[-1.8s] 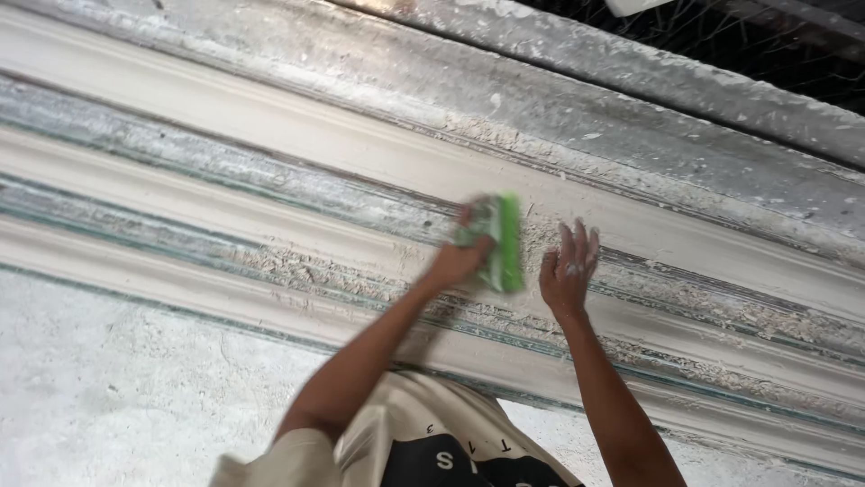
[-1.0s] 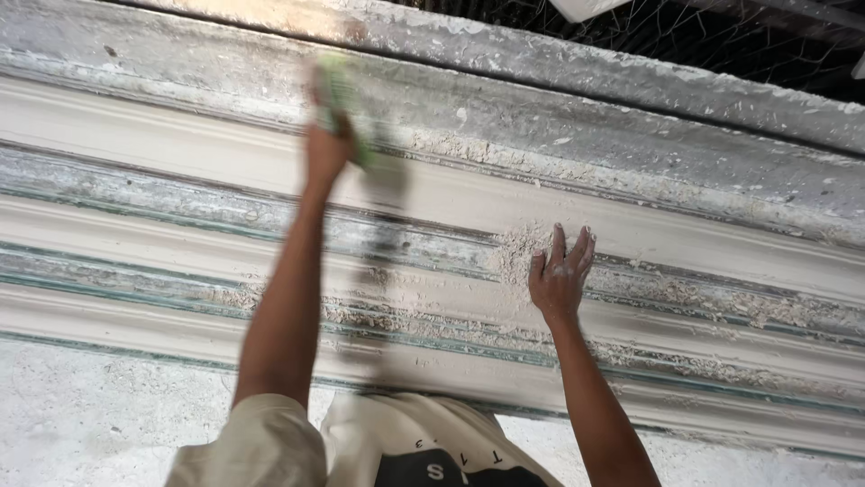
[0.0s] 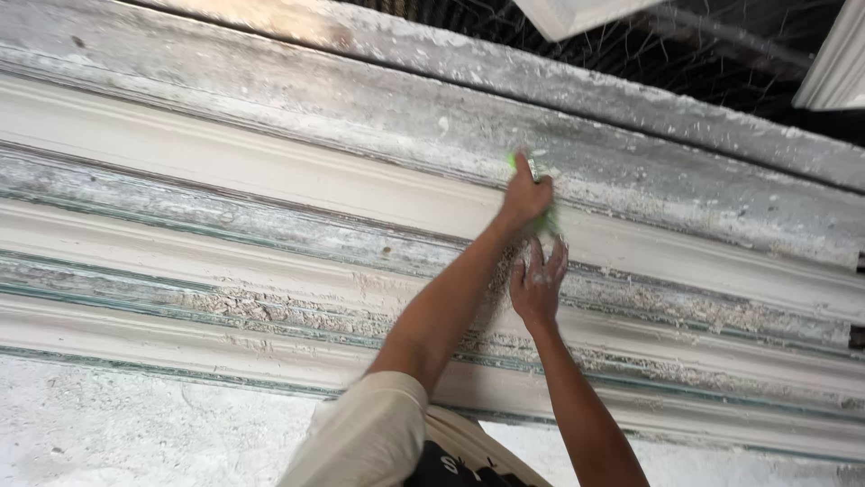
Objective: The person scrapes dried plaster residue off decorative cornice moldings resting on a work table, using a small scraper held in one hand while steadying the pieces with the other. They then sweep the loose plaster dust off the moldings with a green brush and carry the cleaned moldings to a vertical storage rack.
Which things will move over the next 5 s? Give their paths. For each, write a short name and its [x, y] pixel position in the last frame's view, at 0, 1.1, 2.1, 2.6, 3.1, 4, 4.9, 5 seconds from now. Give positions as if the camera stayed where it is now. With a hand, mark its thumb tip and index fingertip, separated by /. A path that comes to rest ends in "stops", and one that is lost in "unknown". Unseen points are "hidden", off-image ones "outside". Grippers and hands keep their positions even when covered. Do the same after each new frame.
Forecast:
green scrub brush: [535, 189] [161, 244] [388, 336] [384, 381] [75, 359] [490, 408] [501, 362] [394, 339]
left hand: [546, 166]/[511, 129] [165, 260]/[144, 229] [365, 327]/[361, 279] [358, 371]/[345, 330] [76, 372]/[34, 359] [474, 426]/[451, 383] [481, 368]/[471, 322] [359, 344]/[352, 299]
right hand: [518, 259]/[535, 234] [453, 310]/[452, 303] [451, 349]/[466, 323] [450, 388]/[424, 388] [459, 408]/[445, 410] [540, 396]/[503, 389] [578, 362]/[580, 339] [576, 361]/[582, 338]

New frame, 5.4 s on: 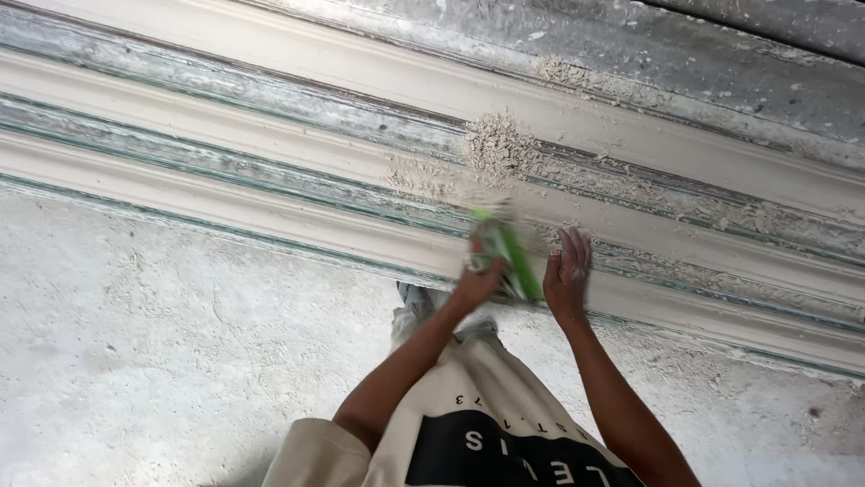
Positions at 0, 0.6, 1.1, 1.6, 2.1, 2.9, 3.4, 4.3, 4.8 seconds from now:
green scrub brush: [506, 256] [486, 239] [295, 184] [364, 152] [516, 214] [433, 105] [612, 174] [452, 73] [572, 87]
left hand: [502, 251]/[483, 214] [501, 252]/[504, 231] [302, 179]/[263, 160] [336, 155]/[334, 129] [500, 208]/[502, 177] [419, 90]/[397, 51] [598, 170]/[599, 121] [475, 41]/[438, 26] [555, 75]/[540, 48]
right hand: [555, 247]/[562, 225] [568, 252]/[581, 226] [568, 239]/[586, 215] [571, 238]/[589, 216] [574, 242]/[594, 220] [683, 263]/[710, 244] [697, 195]/[718, 168] [709, 204]/[732, 179] [716, 213]/[740, 189]

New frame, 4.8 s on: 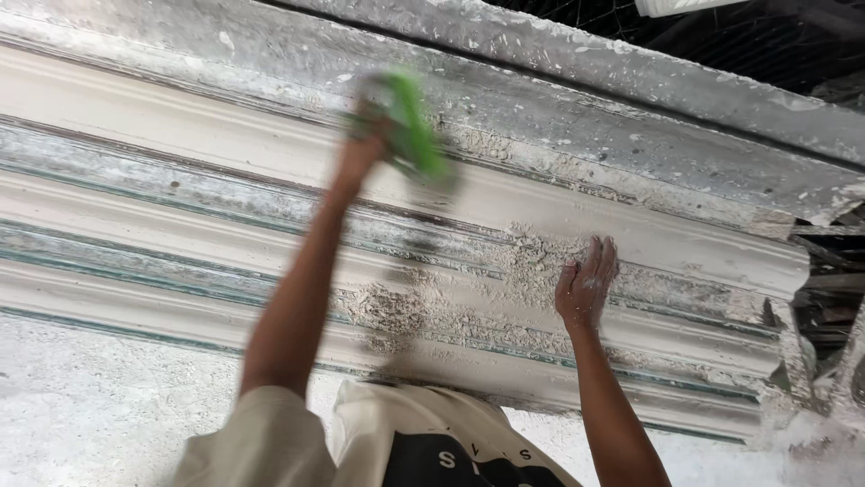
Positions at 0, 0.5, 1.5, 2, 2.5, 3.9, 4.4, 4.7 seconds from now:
green scrub brush: [406, 126] [557, 209] [432, 136] [611, 189] [645, 201] [758, 219] [431, 168] [594, 218]
left hand: [377, 116]/[367, 80] [556, 184]/[550, 151] [421, 125]/[398, 84] [611, 164]/[576, 120] [651, 184]/[621, 148] [797, 225]/[758, 178] [433, 164]/[392, 138] [600, 226]/[603, 183]
right hand: [572, 259]/[596, 234] [575, 258]/[598, 231] [597, 274]/[612, 255] [616, 274]/[638, 249] [688, 291]/[712, 266] [684, 297]/[716, 274] [690, 294]/[708, 272] [693, 290]/[714, 268]

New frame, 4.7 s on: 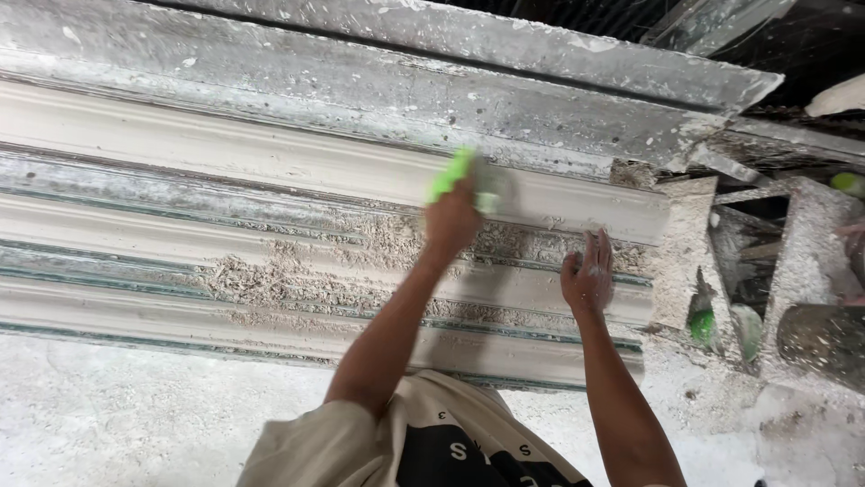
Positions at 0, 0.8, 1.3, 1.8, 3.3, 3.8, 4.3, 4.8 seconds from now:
green scrub brush: [459, 183] [450, 204] [307, 227] [275, 199] [291, 294] [107, 277] [143, 264] [335, 297]
left hand: [469, 192]/[458, 146] [457, 227]/[449, 179] [319, 206]/[278, 177] [267, 192]/[242, 152] [261, 270]/[273, 240] [83, 257]/[38, 229] [127, 261]/[81, 227] [324, 288]/[312, 247]
right hand: [571, 248]/[587, 225] [541, 245]/[551, 219] [539, 243]/[544, 223] [566, 266]/[571, 245] [416, 309]/[439, 281] [412, 304]/[437, 278] [421, 313]/[443, 284] [420, 311]/[440, 282]

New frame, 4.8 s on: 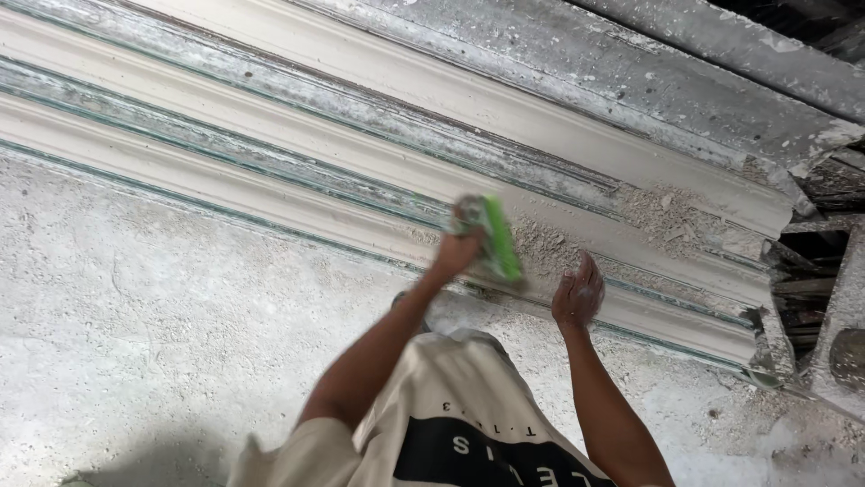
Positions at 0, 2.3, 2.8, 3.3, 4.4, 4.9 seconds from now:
green scrub brush: [491, 238] [378, 262] [602, 355] [645, 356] [449, 242] [458, 218]
left hand: [482, 229]/[477, 189] [391, 278]/[359, 249] [581, 358]/[578, 322] [640, 354]/[631, 309] [451, 218]/[446, 202] [464, 220]/[440, 186]
right hand: [567, 263]/[585, 241] [562, 339]/[553, 343] [655, 350]/[628, 346] [653, 350]/[624, 346] [661, 302]/[650, 302] [668, 285]/[673, 268]

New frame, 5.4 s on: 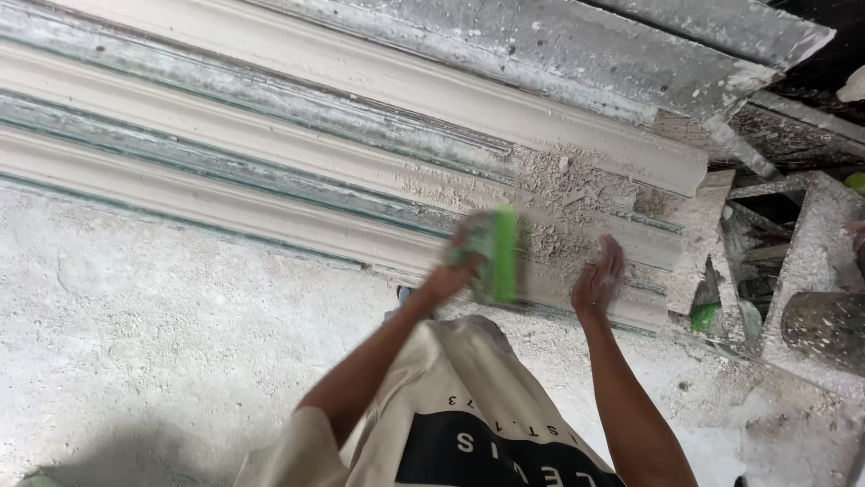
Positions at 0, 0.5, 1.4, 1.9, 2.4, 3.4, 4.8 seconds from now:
green scrub brush: [493, 256] [541, 243] [456, 150] [600, 204] [642, 184] [516, 93] [524, 169]
left hand: [478, 254]/[469, 208] [535, 244]/[528, 202] [459, 130]/[443, 103] [603, 184]/[588, 143] [643, 175]/[628, 136] [530, 90]/[497, 61] [525, 137]/[513, 113]
right hand: [586, 252]/[600, 225] [582, 251]/[597, 227] [608, 257]/[628, 235] [630, 256]/[658, 237] [681, 208]/[664, 204] [684, 198]/[673, 194] [687, 205]/[661, 217]

